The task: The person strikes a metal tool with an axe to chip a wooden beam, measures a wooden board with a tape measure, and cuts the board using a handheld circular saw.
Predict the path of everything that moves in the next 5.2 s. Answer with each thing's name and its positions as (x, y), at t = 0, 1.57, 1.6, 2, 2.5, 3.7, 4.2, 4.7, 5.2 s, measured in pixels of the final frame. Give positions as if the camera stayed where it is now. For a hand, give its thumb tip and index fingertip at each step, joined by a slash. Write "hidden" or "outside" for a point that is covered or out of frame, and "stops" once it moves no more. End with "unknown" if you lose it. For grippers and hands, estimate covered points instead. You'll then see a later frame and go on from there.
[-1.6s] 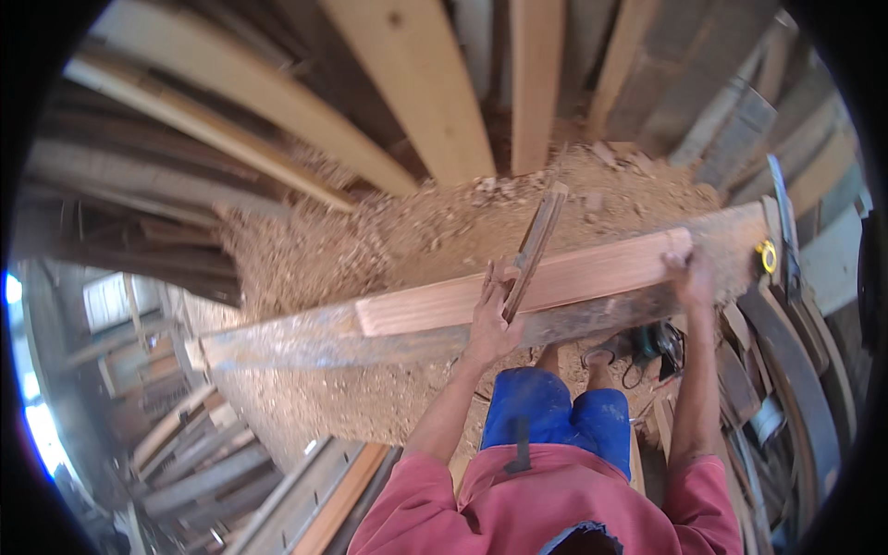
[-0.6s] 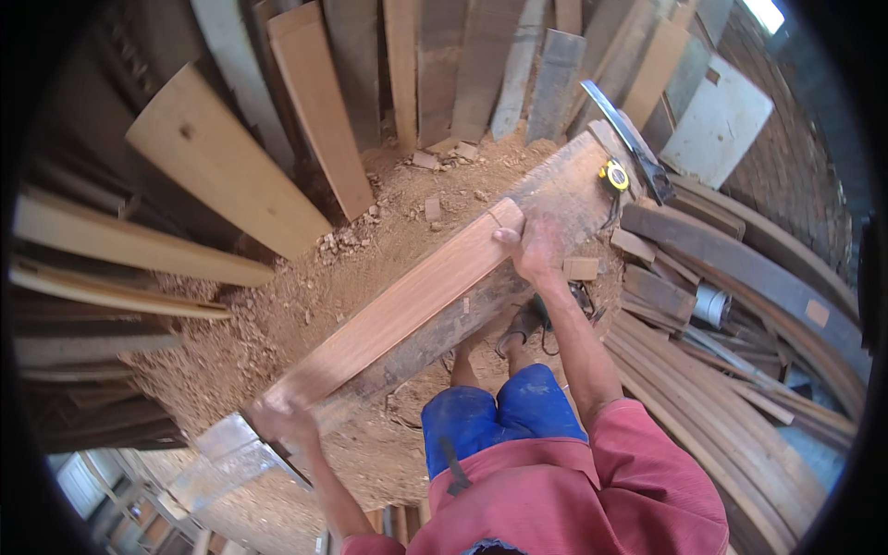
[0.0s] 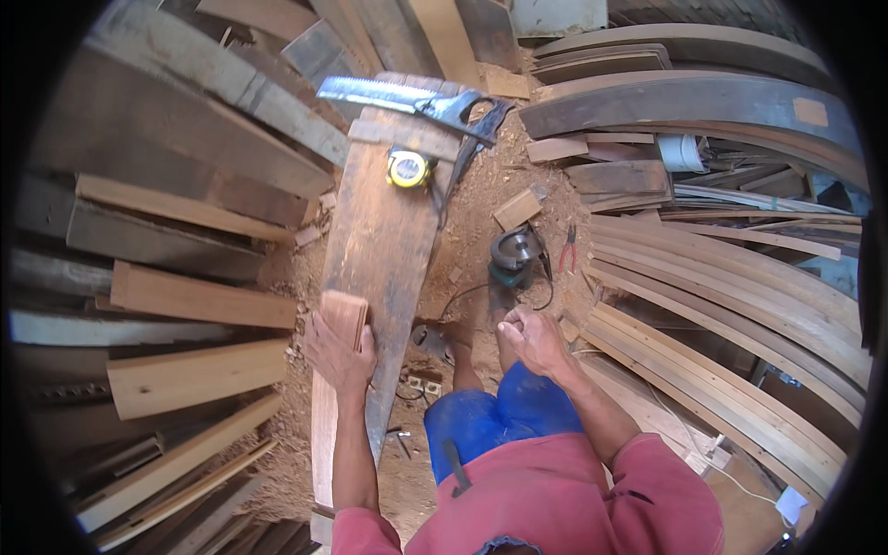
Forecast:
reddish wooden board: (330, 402) (339, 362) (338, 362) (325, 391) (335, 374) (341, 347) stops
axe with dark handle: hidden hidden hidden (525, 259) (497, 310) (470, 405) (432, 344) (493, 287) (482, 271)
chisel with mushroomed handle: hidden hidden hidden hidden (483, 340) (439, 411) (288, 302) (330, 216) (343, 228)
left hand: (363, 331)/(314, 312) (382, 341)/(314, 327) (382, 342)/(314, 326) (381, 351)/(324, 325) (373, 332)/(324, 311) (395, 395)/(406, 363) (336, 323)/(331, 302) (350, 173)/(348, 167) (367, 192)/(361, 181)
right hand: (503, 326)/(512, 322) (511, 239)/(514, 239) (510, 239)/(513, 239) (492, 267)/(489, 266) (491, 341)/(473, 337) (439, 431)/(442, 398) (395, 395)/(415, 350) (428, 304)/(458, 272) (428, 291)/(455, 262)

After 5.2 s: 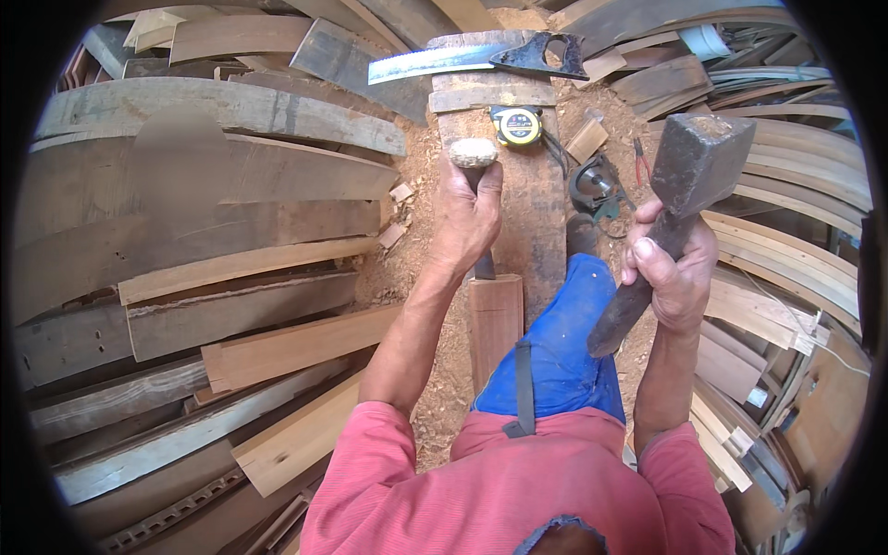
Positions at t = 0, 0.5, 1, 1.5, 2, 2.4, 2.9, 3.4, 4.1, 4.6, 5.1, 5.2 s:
axe with dark handle: (677, 208) (709, 198) (641, 83) (515, 114) (610, 119) (687, 132) (635, 88) (516, 152) (642, 93) (537, 109) (657, 86) (638, 76)
chisel with mushroomed handle: (477, 208) (476, 207) (478, 202) (479, 209) (433, 253) (463, 228) (472, 233) (468, 242) (485, 236) (487, 233) (490, 238) (502, 238)
left hand: (492, 162)/(475, 154) (490, 161)/(473, 152) (487, 153)/(476, 146) (495, 160)/(476, 144) (479, 218)/(470, 214) (483, 176)/(467, 172) (488, 185)/(475, 177) (487, 186)/(470, 175) (504, 194)/(491, 189) (508, 195)/(499, 187) (510, 196)/(497, 194) (524, 196)/(511, 195)
right hand: (639, 241)/(642, 206) (674, 219)/(674, 184) (602, 109)/(612, 113) (543, 140)/(546, 121) (595, 161)/(602, 156) (639, 153)/(645, 141) (589, 95)/(609, 106) (524, 185)/(538, 162) (597, 95)/(608, 94) (547, 155)/(559, 137) (603, 106)/(606, 87) (595, 94)/(605, 83)

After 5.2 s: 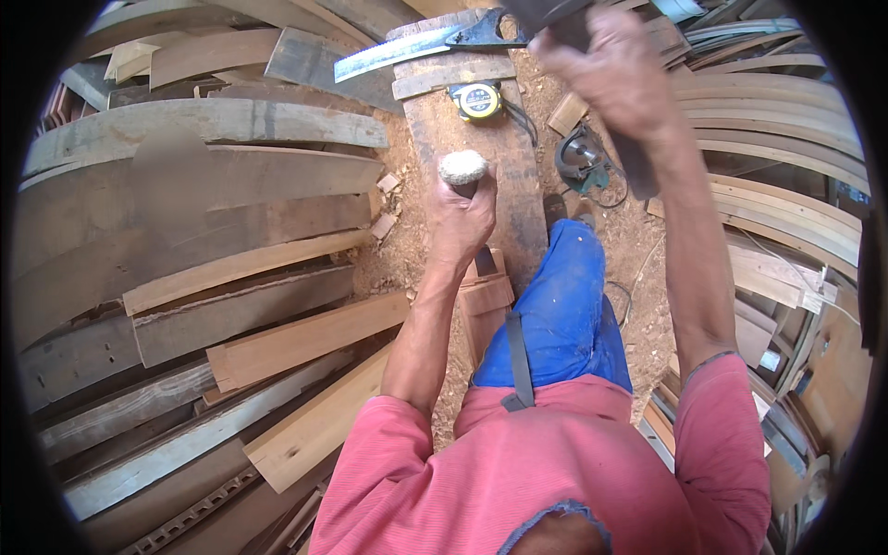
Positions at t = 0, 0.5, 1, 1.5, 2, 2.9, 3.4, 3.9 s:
axe with dark handle: (576, 31) (522, 46) (571, 132) (643, 74) (507, 131) (520, 73) (509, 54) (596, 215)
chisel with mushroomed handle: (472, 211) (475, 209) (437, 288) (472, 209) (473, 222) (453, 219) (458, 218) (424, 253)
left hand: (488, 168)/(476, 168) (492, 169)/(482, 164) (481, 273)/(463, 271) (493, 165)/(482, 169) (490, 170)/(483, 171) (471, 174)/(457, 170) (471, 175)/(464, 178) (441, 212)/(424, 214)
right hand: (533, 55)/(546, 44) (530, 90)/(537, 85) (557, 179)/(555, 166) (605, 97)/(600, 75) (535, 144)/(529, 128) (531, 128)/(527, 109) (522, 105)/(528, 103) (544, 277)/(554, 244)

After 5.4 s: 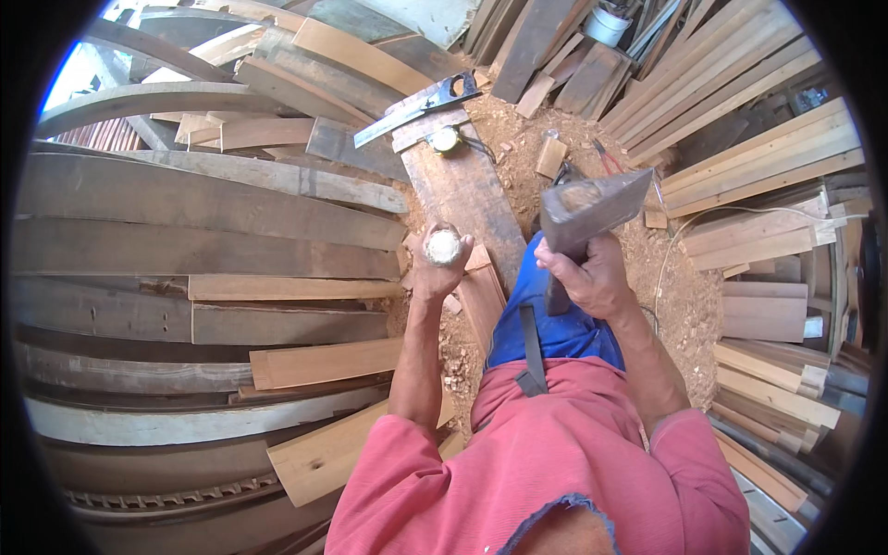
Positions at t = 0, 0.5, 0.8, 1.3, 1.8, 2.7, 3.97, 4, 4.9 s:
axe with dark handle: (586, 222) (497, 216) (582, 178) (498, 224) (550, 195) (510, 224) (584, 208) (588, 191) (505, 140)
chisel with mushroomed handle: (444, 250) (421, 259) (438, 251) (453, 259) (462, 247) (468, 254) (424, 232) (436, 220) (457, 218)
left hand: (471, 238)/(455, 235) (432, 236)/(422, 243) (455, 233)/(443, 240) (482, 238)/(473, 221) (485, 230)/(477, 216) (495, 226)/(491, 213) (438, 188)/(431, 198) (441, 175)/(436, 186) (473, 191)/(462, 194)
right hand: (544, 250)/(546, 242) (501, 255)/(500, 236) (547, 233)/(547, 209) (505, 254)/(501, 229) (534, 232)/(529, 210) (526, 242)/(529, 229) (546, 232)/(557, 224) (544, 221)/(555, 218) (504, 174)/(511, 158)

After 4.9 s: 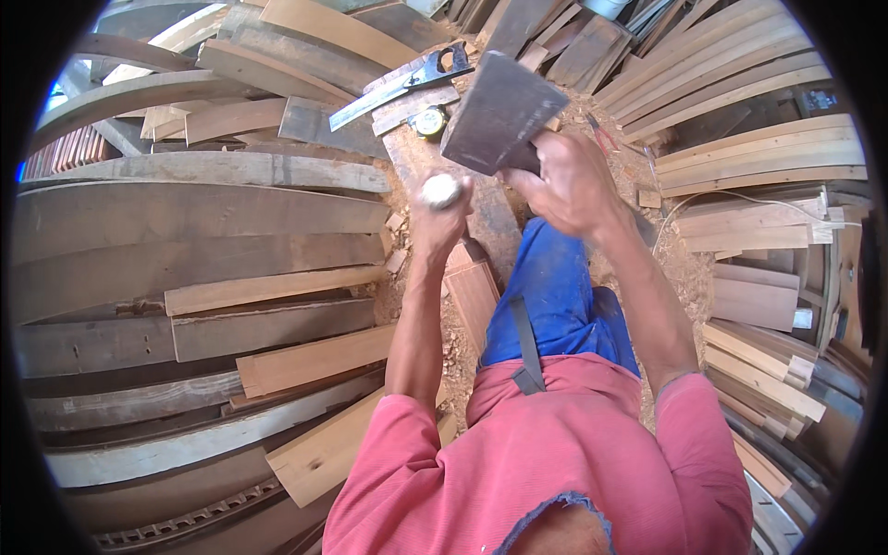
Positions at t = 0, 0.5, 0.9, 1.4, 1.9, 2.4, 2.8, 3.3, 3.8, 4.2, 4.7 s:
reddish wooden board: (472, 294) (472, 294) (472, 294) (472, 294) (472, 294) (472, 294) (472, 294) (476, 321) (488, 332) (492, 350) (509, 357)
axe with dark handle: (513, 132) (604, 203) (505, 237) (535, 218) (555, 204) (625, 257) (665, 250) (573, 151) (566, 178) (511, 135) (411, 178)
chisel with mushroomed handle: (451, 212) (449, 236) (446, 236) (441, 235) (453, 239) (619, 275) (654, 268) (575, 180) hidden hidden hidden
left hand: (470, 181)/(457, 184) (473, 217)/(456, 221) (496, 233)/(492, 221) (490, 234)/(461, 215) (474, 202)/(442, 202) (575, 307)/(570, 255) (458, 278)/(424, 254) (481, 274)/(429, 274) (488, 282)/(431, 280) (494, 268)/(433, 270) (478, 269)/(465, 266)
right hand: (511, 173)/(519, 154) (565, 265)/(566, 231) (527, 274)/(526, 253) (537, 284)/(541, 253) (541, 280)/(540, 248) (620, 257)/(620, 240) (655, 249)/(656, 242) (560, 152)/(565, 145) (539, 163)/(541, 165) (507, 137)/(507, 130) (430, 145)/(409, 117)

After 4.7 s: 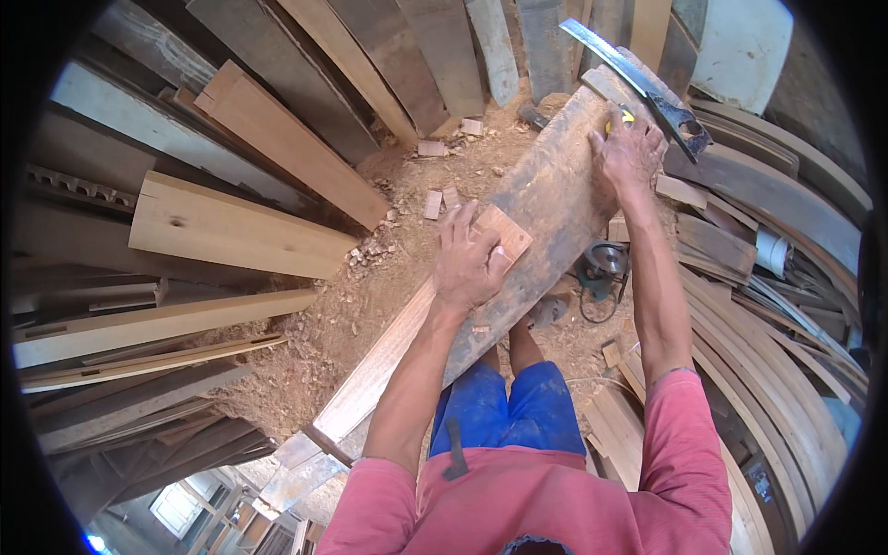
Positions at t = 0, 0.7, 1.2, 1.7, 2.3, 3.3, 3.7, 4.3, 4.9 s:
reddish wooden board: (413, 322) (438, 321) (438, 321) (438, 321) (438, 321) (438, 321) (438, 321) (438, 321) (452, 329)
yellow tape measure: (620, 125) (533, 334) (480, 344) (489, 262) (544, 198) (543, 195) (531, 202) (558, 271) (600, 187)
left hand: (496, 251)/(492, 236) (517, 337)/(521, 326) (392, 399)/(390, 399) (337, 414)/(339, 414) (332, 434)/(328, 432) (328, 428)/(325, 427) (318, 444)/(314, 443) (465, 356)/(412, 343) (431, 365)/(420, 333)
right hand: (594, 136)/(614, 105) (524, 337)/(525, 296) (499, 345)/(470, 321) (495, 276)/(466, 260) (543, 221)/(512, 204) (541, 217)/(509, 203) (529, 220)/(497, 205) (563, 288)/(546, 270) (595, 188)/(595, 161)

